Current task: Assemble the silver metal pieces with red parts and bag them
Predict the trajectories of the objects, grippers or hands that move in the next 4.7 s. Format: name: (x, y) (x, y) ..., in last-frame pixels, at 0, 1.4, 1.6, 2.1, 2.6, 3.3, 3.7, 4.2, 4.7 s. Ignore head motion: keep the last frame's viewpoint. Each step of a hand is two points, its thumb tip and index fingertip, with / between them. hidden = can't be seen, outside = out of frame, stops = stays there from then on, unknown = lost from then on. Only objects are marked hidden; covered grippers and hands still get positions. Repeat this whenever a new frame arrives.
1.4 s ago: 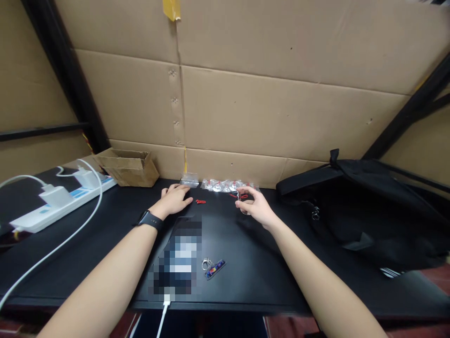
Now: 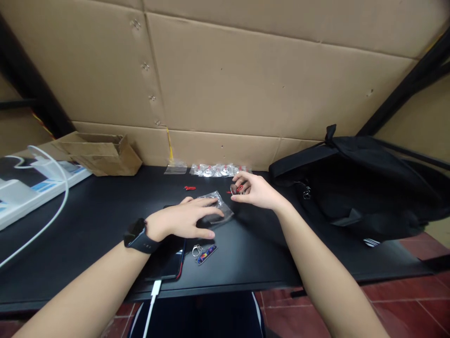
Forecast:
silver metal piece with red part: (236, 190) (232, 205) (231, 205) (227, 204) (218, 202) (218, 208) (216, 203) (216, 196) (216, 192)
small clear plastic bag: (216, 207) (214, 199) (214, 200) (214, 201) (211, 196) (214, 200) (215, 201) (216, 195) (216, 192)
left hand: (213, 236)/(223, 215) (212, 238)/(224, 217) (211, 238)/(224, 217) (211, 239)/(225, 219) (209, 237)/(224, 216) (210, 237)/(224, 217) (207, 214)/(214, 211) (209, 196)/(207, 196) (205, 194)/(204, 192)
right hand: (233, 199)/(233, 184) (234, 218)/(227, 206) (230, 218)/(226, 206) (229, 215)/(222, 201) (224, 207)/(219, 203) (222, 203)/(219, 193) (220, 200)/(220, 193) (224, 196)/(225, 198) (226, 194)/(228, 201)

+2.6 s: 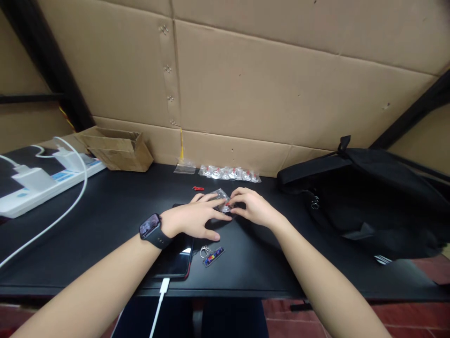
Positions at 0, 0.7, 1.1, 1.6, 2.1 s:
silver metal piece with red part: (226, 207) (227, 212) (225, 207) (225, 200) (225, 196)
left hand: (217, 241)/(232, 221) (217, 242)/(232, 222) (216, 217)/(222, 215) (219, 200)/(215, 200) (214, 197)/(213, 196)
right hand: (232, 212)/(228, 208) (230, 207)/(228, 197) (229, 204)/(229, 198) (233, 201)/(233, 203) (234, 199)/(235, 206)

